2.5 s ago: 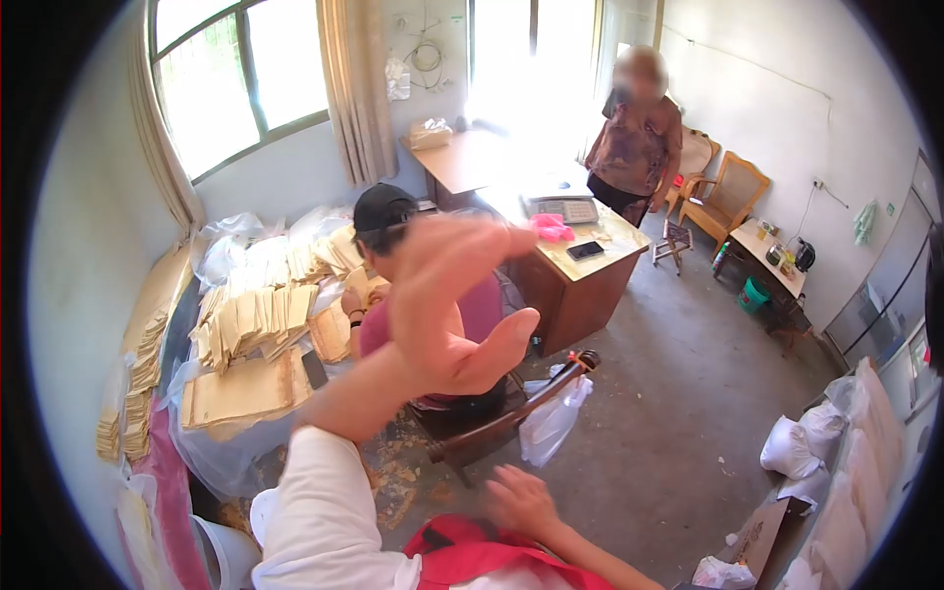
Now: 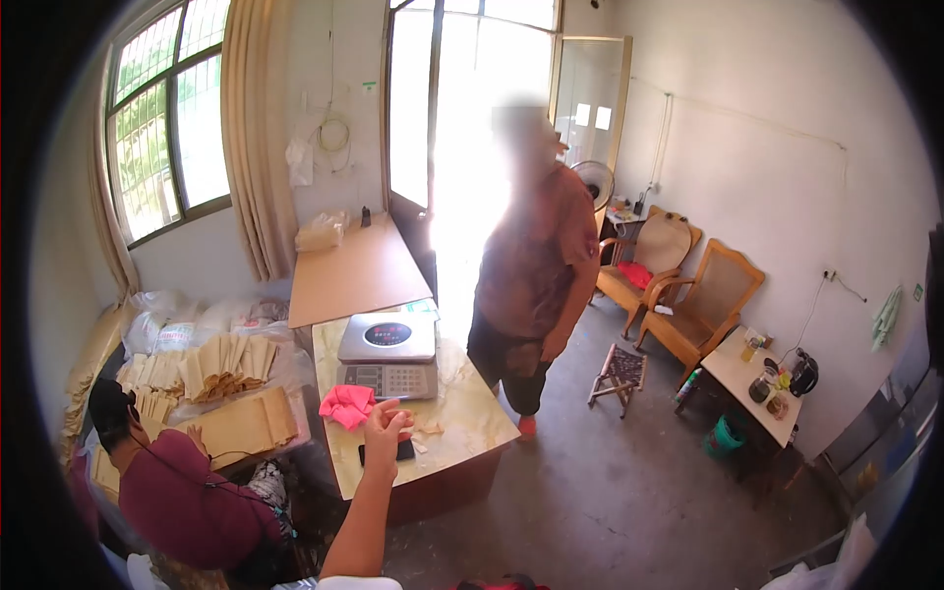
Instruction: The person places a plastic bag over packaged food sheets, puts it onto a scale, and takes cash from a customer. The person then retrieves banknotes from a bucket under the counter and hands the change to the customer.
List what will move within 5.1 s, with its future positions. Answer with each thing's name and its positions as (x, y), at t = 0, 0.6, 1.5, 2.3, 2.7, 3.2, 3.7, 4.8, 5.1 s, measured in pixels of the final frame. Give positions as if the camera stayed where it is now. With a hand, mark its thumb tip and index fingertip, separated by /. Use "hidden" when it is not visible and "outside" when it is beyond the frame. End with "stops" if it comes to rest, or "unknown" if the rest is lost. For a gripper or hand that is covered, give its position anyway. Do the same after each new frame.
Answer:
left hand: (402, 415)/(398, 403) (450, 375)/(440, 369) (435, 408)/(429, 411) (517, 368)/(508, 370) (505, 415)/(500, 418) (468, 402)/(463, 406) (478, 297)/(474, 300) (369, 285)/(357, 283) (369, 285)/(357, 284)
right hand: outside (629, 507)/(629, 502) (537, 368)/(531, 363) (527, 344)/(521, 344) (522, 380)/(514, 383) (491, 349)/(484, 350) (450, 262)/(441, 253) (345, 234)/(342, 227) (333, 227)/(331, 223)

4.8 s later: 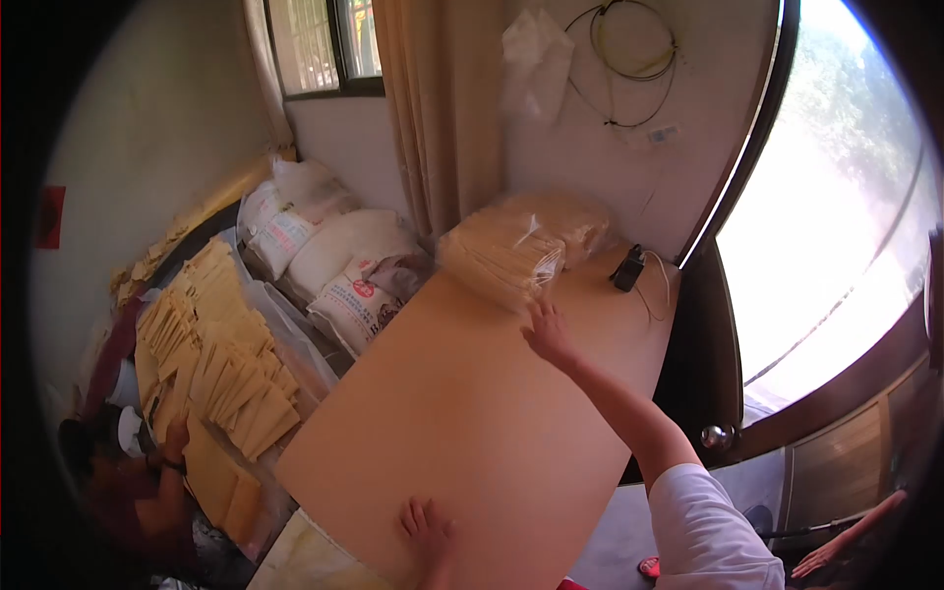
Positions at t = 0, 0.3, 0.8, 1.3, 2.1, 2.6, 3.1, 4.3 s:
plastic-wrapped pack of food sheets: (501, 257) (499, 256) (500, 265) (504, 455) (506, 588) outside outside outside
left hand: (454, 522)/(433, 503) (452, 524)/(431, 503) (455, 524)/(433, 503) (452, 523)/(428, 500) outside/(458, 577) outside outside outside
right hand: (524, 330)/(530, 304) (527, 270)/(529, 256) (519, 292)/(522, 291) (537, 472)/(538, 458) (540, 583)/(536, 551) outside outside outside

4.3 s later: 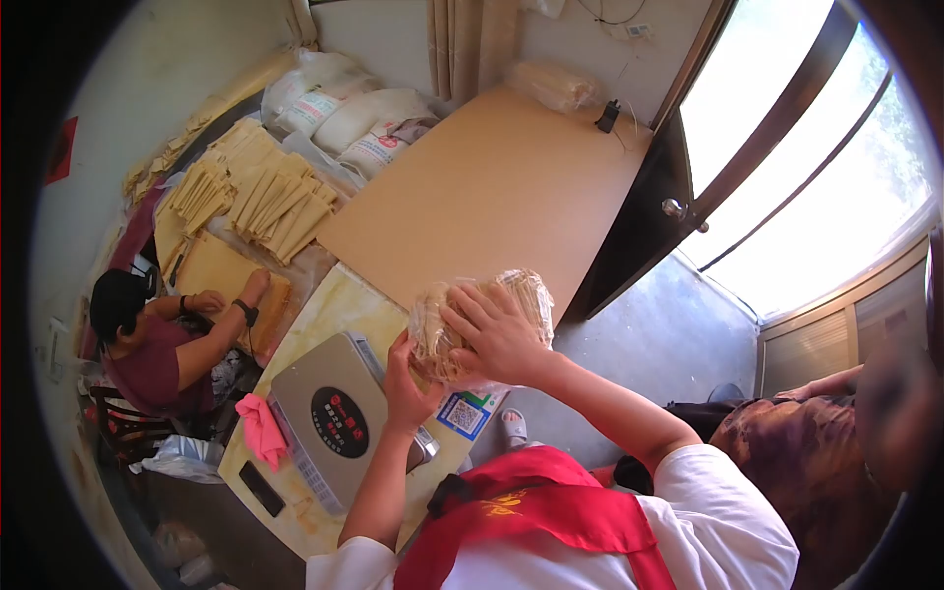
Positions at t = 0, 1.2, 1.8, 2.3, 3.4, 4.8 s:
plastic-wrapped pack of food sheets: (475, 327) (391, 409) (340, 429) stops
pink cloth: (261, 429) (261, 429) (261, 424) (235, 442) (335, 557) (335, 557)
left hand: (441, 373)/(414, 339) (311, 373)/(326, 372) (264, 417)/(255, 406) (201, 470)/(200, 470) (224, 540)/(223, 536) (177, 472)/(177, 473)
right hand: (458, 354)/(448, 306) (463, 349)/(443, 353) (423, 451)/(417, 452) (380, 552)/(378, 551) (268, 512)/(268, 492) (179, 507)/(178, 497)

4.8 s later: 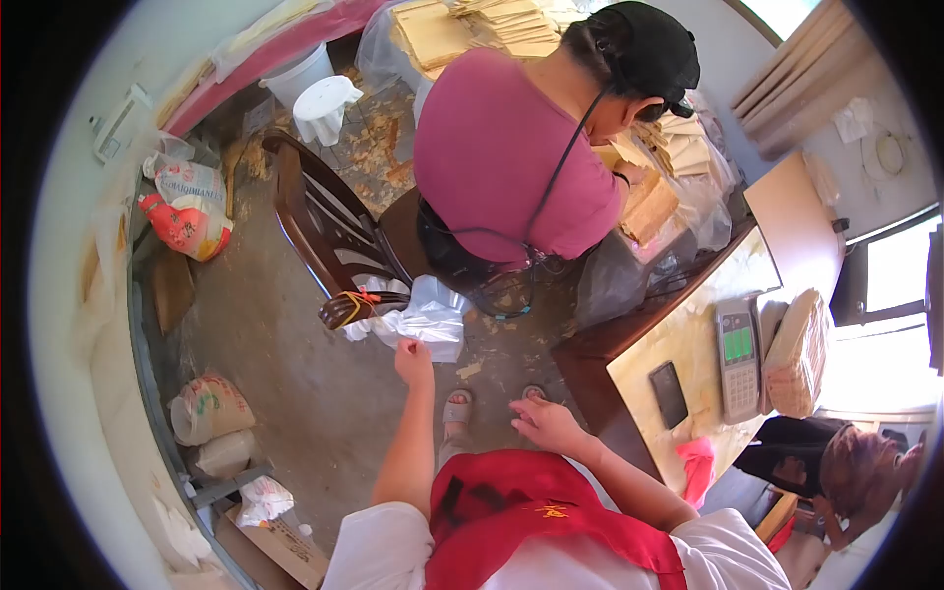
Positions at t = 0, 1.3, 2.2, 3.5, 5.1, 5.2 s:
clear plastic bag: hidden (440, 328) (503, 351) (647, 494) hidden (671, 458)
left hand: (418, 345)/(414, 346) (444, 330)/(430, 306) (547, 406)/(551, 400) (646, 440)/(644, 432) unknown
right hand: (516, 424)/(516, 404) (481, 371)/(484, 370) (532, 412)/(539, 384) (691, 530)/(726, 492) unknown

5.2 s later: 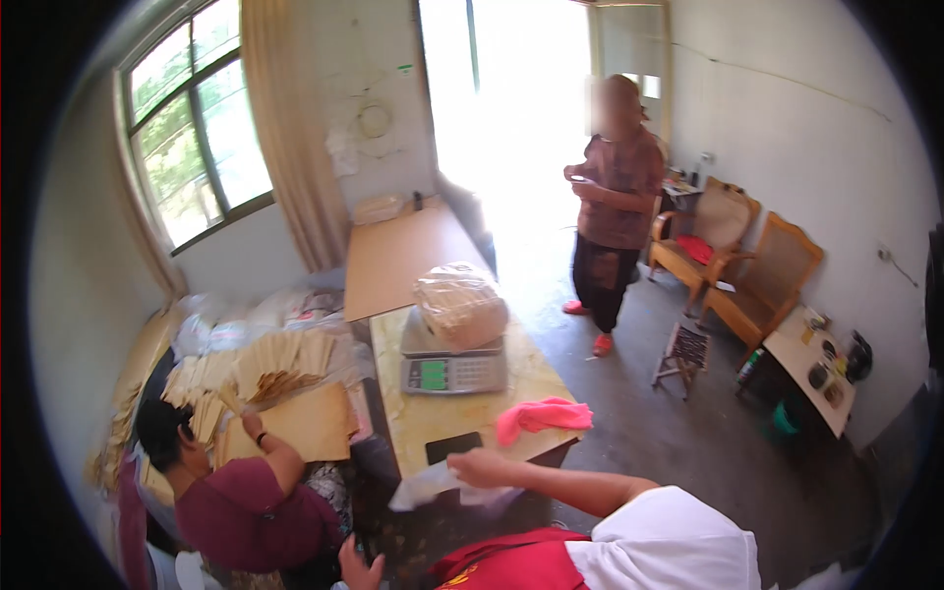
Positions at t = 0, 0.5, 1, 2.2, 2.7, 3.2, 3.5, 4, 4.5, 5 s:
clear plastic bag: (440, 484) (458, 494) (498, 441) (509, 386) (512, 392) (529, 384) (532, 392) (527, 413) (541, 403) (548, 406)
left hand: (383, 556)/(361, 541) (418, 478)/(417, 469) (476, 433)/(469, 431) (491, 356)/(483, 373) (490, 365)/(484, 367) (516, 362)/(511, 364) (525, 368)/(514, 379) (516, 376)/(513, 373) (549, 400)/(543, 401) (540, 401)/(540, 401)
right hand: (458, 473)/(455, 466) (485, 469)/(480, 459) (522, 416)/(519, 413) (534, 358)/(535, 353) (530, 362)/(529, 358) (532, 366)/(532, 351) (536, 371)/(537, 361) (542, 390)/(542, 390) (545, 396)/(548, 402) (543, 388)/(544, 400)

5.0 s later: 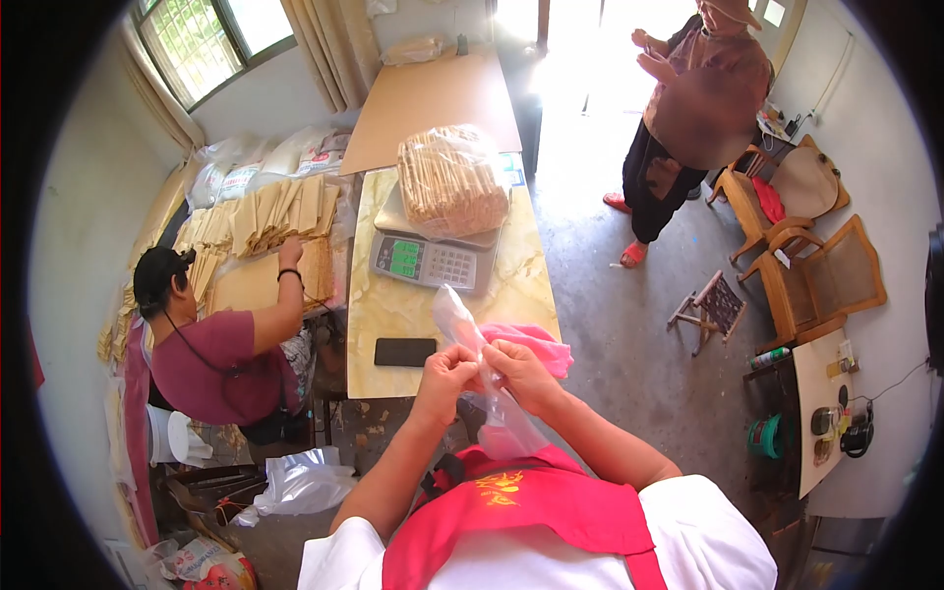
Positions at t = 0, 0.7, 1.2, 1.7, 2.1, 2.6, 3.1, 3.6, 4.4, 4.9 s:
plastic-wrapped pack of food sheets: (453, 181) (453, 181) (453, 181) (453, 181) (453, 181) (453, 181) (453, 181) (453, 181) (449, 177) (431, 136)
clear plastic bag: (484, 376) (496, 370) (484, 309) (449, 271) (429, 262) (504, 229) (524, 155) (450, 143) (440, 154) (433, 137)
left hand: (477, 365)/(478, 365) (489, 360)/(489, 357) (408, 317)/(404, 312) (428, 267)/(403, 218) (411, 250)/(419, 242) (457, 257)/(472, 252) (446, 232)/(455, 231) (408, 155)/(407, 154) (417, 157)/(405, 156) (402, 150)/(374, 132)
right hand: (486, 349)/(483, 365) (511, 340)/(511, 352) (567, 293)/(567, 292) (484, 218)/(482, 228) (469, 257)/(477, 222) (566, 183)/(566, 180) (580, 102)/(577, 106) (495, 134)/(490, 136) (476, 134)/(466, 147) (469, 118)/(467, 109)

